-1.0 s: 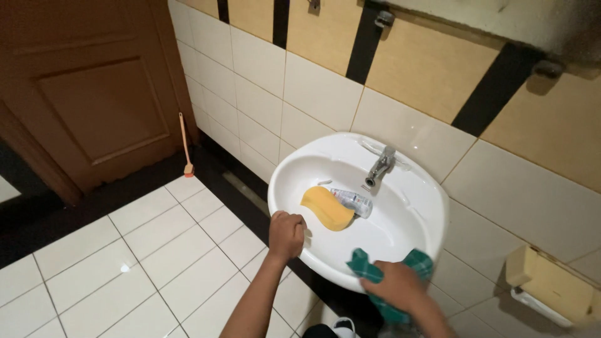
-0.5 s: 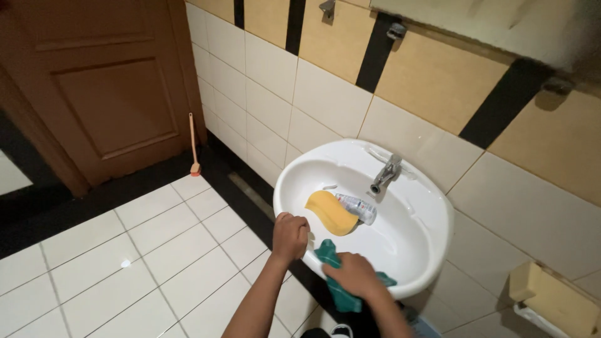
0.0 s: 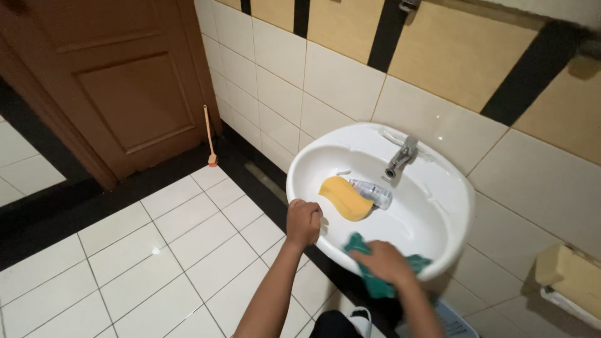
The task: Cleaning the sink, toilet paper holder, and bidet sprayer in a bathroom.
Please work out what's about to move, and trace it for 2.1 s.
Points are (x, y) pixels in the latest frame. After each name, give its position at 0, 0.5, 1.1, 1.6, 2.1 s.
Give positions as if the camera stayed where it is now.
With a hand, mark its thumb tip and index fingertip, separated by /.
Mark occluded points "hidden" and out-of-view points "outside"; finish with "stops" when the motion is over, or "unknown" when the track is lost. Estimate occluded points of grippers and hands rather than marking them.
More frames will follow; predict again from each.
green checked cloth: (383, 268) (408, 259) (415, 258) (418, 236) (389, 257)
left hand: (315, 216)/(320, 218) (333, 231)/(331, 234) (341, 249)/(335, 248) (345, 246)/(341, 245) (350, 241)/(343, 243)
right hand: (352, 253)/(367, 258) (383, 255)/(391, 252) (367, 257)/(377, 252) (385, 238)/(401, 226) (380, 260)/(384, 263)

